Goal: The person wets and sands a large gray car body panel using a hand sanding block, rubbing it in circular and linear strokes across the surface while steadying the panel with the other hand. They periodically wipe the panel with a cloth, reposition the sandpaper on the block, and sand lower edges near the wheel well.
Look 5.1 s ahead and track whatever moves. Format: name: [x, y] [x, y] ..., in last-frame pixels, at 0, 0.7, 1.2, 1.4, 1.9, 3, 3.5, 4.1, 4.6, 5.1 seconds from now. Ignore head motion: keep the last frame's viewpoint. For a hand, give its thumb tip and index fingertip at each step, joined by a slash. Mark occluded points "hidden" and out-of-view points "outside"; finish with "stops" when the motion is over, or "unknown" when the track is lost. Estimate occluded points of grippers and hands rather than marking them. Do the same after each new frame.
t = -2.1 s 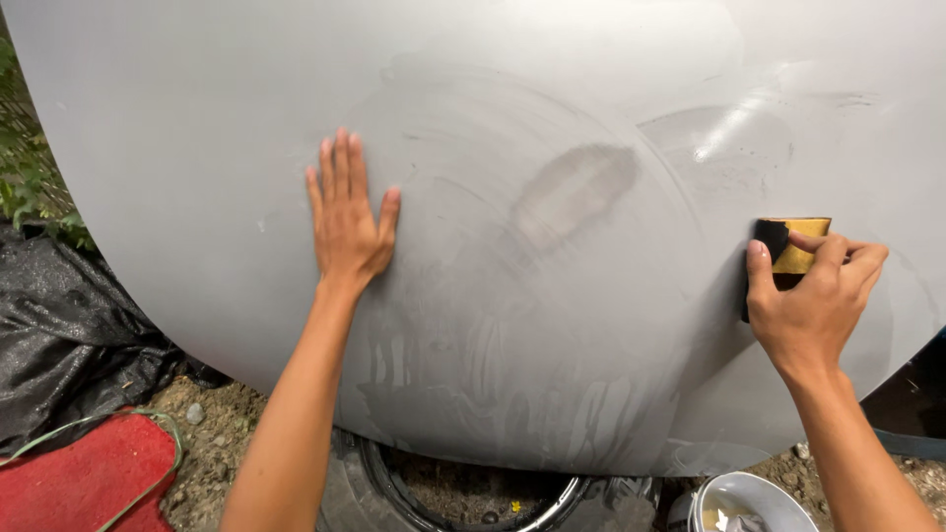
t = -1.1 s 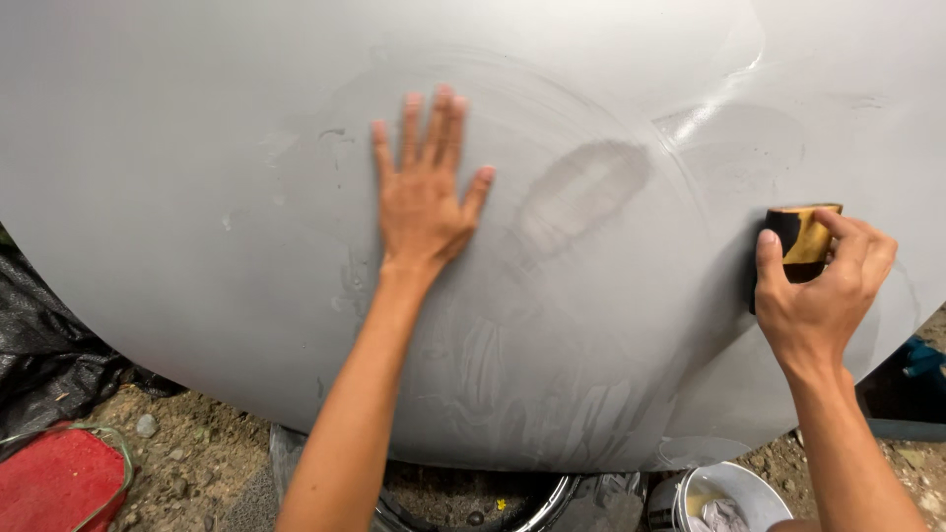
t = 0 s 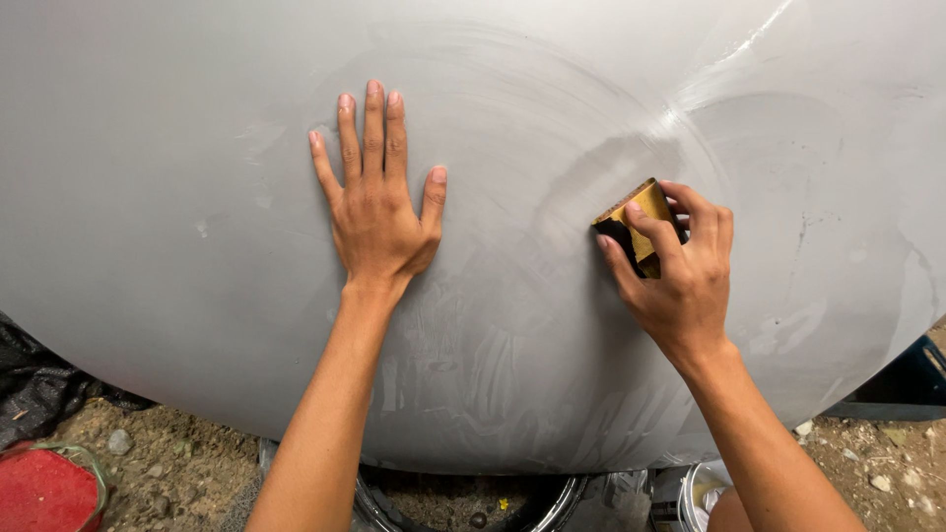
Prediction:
yellow sanding block wrapped in black sandpaper: [645, 231] [608, 208] [631, 195] [622, 202] [623, 196] [644, 171] [720, 209] [805, 248] [792, 240] [573, 193]
left hand: [441, 166]/[393, 97] [438, 168]/[393, 99] [442, 168]/[395, 96] [440, 171]/[396, 98] [438, 167]/[395, 98] [441, 166]/[400, 97] [440, 164]/[393, 95] [698, 333]/[713, 250] [470, 153]/[421, 76] [414, 184]/[358, 117]
right hand: [606, 240]/[629, 210] [582, 214]/[595, 193] [607, 200]/[624, 183] [605, 206]/[623, 192] [607, 194]/[625, 176] [605, 183]/[623, 166] [687, 212]/[719, 201] [774, 243]/[809, 235] [754, 236]/[786, 229] [561, 188]/[572, 168]

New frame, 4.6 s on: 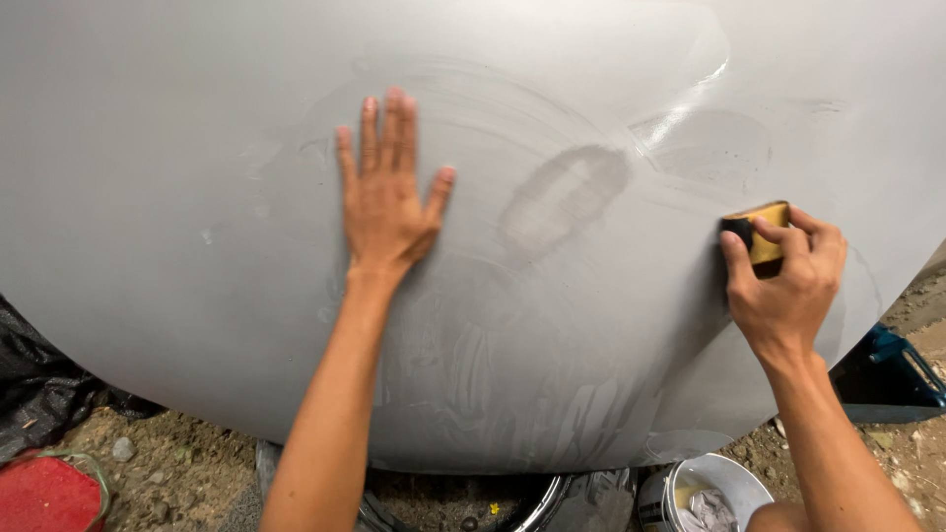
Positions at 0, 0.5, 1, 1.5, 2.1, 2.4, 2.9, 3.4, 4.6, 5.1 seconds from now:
yellow sanding block wrapped in black sandpaper: [758, 245] [547, 203] [568, 203] [583, 197] [516, 268] [738, 104] [632, 174] [582, 228] [770, 327] [788, 350]
left hand: [453, 168]/[407, 100] [402, 198]/[351, 137] [409, 194]/[359, 135] [410, 194]/[363, 135] [409, 194]/[361, 134] [406, 196]/[358, 137] [398, 198]/[351, 138] [399, 197]/[351, 135] [382, 199]/[336, 141] [366, 202]/[317, 144]
right hand: [724, 243]/[753, 235] [537, 199]/[545, 181] [552, 201]/[566, 185] [565, 196]/[578, 182] [504, 272]/[508, 250] [699, 119]/[711, 107] [594, 182]/[603, 166] [573, 223]/[584, 203] [748, 348]/[773, 325] [661, 478]/[671, 469]

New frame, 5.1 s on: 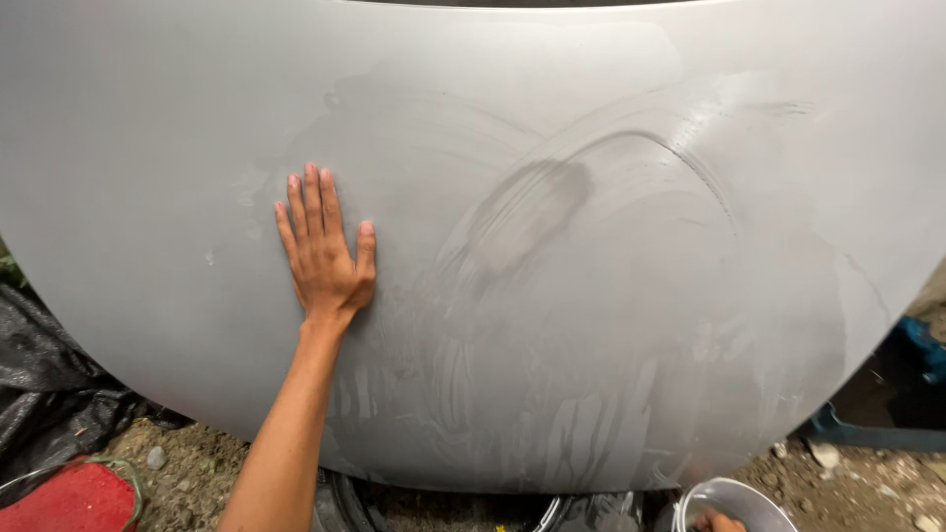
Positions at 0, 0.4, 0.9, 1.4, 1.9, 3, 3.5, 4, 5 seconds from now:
yellow sanding block wrapped in black sandpaper: [815, 368] [833, 386] [855, 406] [563, 147] [547, 92] [598, 181] [597, 231] [583, 224] [594, 211]
left hand: [366, 224]/[321, 173] [366, 227]/[321, 173] [391, 221]/[347, 169] [401, 219]/[358, 167] [402, 219]/[359, 166] [400, 220]/[356, 166] stops
right hand: [690, 509]/[702, 499] [724, 510]/[734, 502] [861, 416]/[858, 401] [566, 137]/[552, 126] [535, 68]/[547, 50] [549, 217]/[554, 194] [572, 245]/[576, 224] [556, 230]/[558, 213] [577, 222]/[565, 210]

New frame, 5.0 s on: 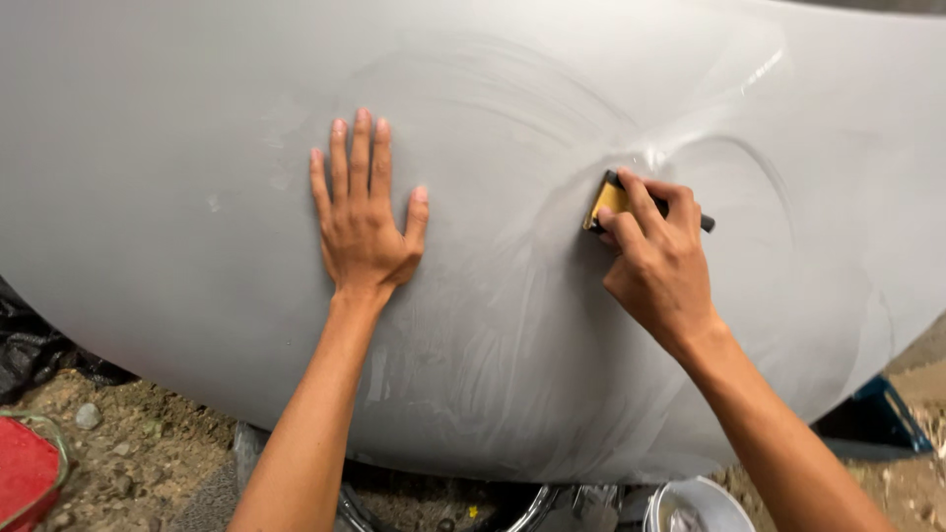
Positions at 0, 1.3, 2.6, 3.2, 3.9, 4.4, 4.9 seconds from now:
yellow sanding block wrapped in black sandpaper: [633, 210] [626, 210] [633, 183] [663, 193] [790, 287] [791, 293] [764, 248]
left hand: [417, 192]/[379, 125] [416, 191]/[377, 124] [418, 192]/[380, 124] [415, 194]/[377, 126] [669, 273]/[673, 192] [571, 254]/[583, 185] [406, 265]/[365, 208]
right hand: [611, 218]/[604, 205] [607, 211]/[605, 207] [615, 181]/[625, 173] [632, 203]/[647, 192] [758, 290]/[790, 283] [765, 290]/[797, 292] [735, 252]/[765, 241]

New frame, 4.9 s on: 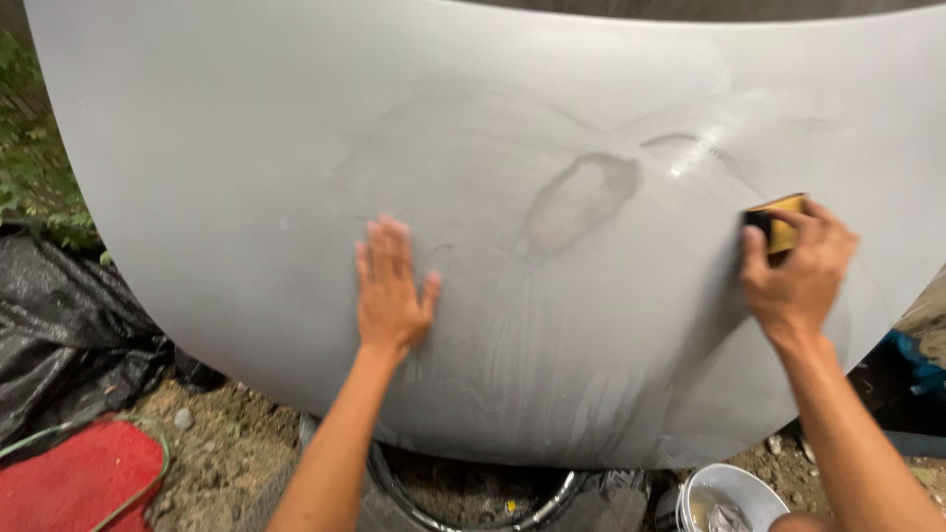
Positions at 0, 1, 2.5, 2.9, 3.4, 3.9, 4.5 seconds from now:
yellow sanding block wrapped in black sandpaper: [776, 236] [651, 184] [590, 186] [653, 164] [574, 279] [583, 334] [553, 330]
left hand: [436, 275]/[399, 228] [480, 306]/[464, 253] [478, 308]/[463, 255] [473, 307]/[459, 255] [468, 308]/[453, 255] [545, 340]/[540, 313] [537, 327]/[547, 305]
right hand: [748, 243]/[777, 230] [607, 201]/[618, 186] [566, 213]/[564, 193] [598, 194]/[602, 174] [583, 258]/[591, 237] [583, 319]/[575, 308] [579, 293]/[563, 287]

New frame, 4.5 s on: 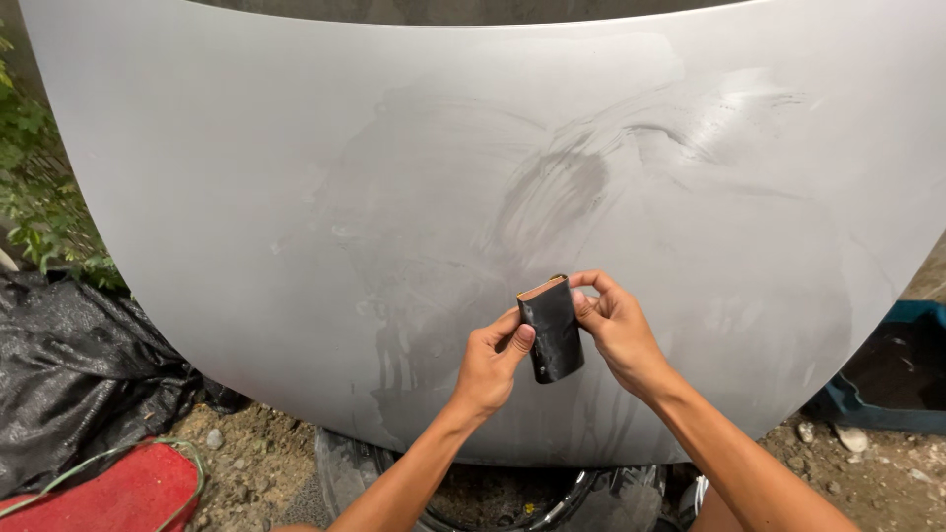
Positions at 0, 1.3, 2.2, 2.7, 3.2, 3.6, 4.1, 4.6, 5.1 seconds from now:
yellow sanding block wrapped in black sandpaper: [550, 330] [537, 212] [537, 211] [532, 204] [541, 200] [542, 211] [545, 203] [548, 216] [548, 197]
left hand: [532, 327]/[543, 305] [554, 224]/[539, 195] [553, 228]/[537, 201] [554, 221]/[537, 194] [556, 220]/[540, 193] [561, 222]/[543, 197] stops
right hand: [573, 290]/[558, 286] [638, 257]/[655, 237] stops

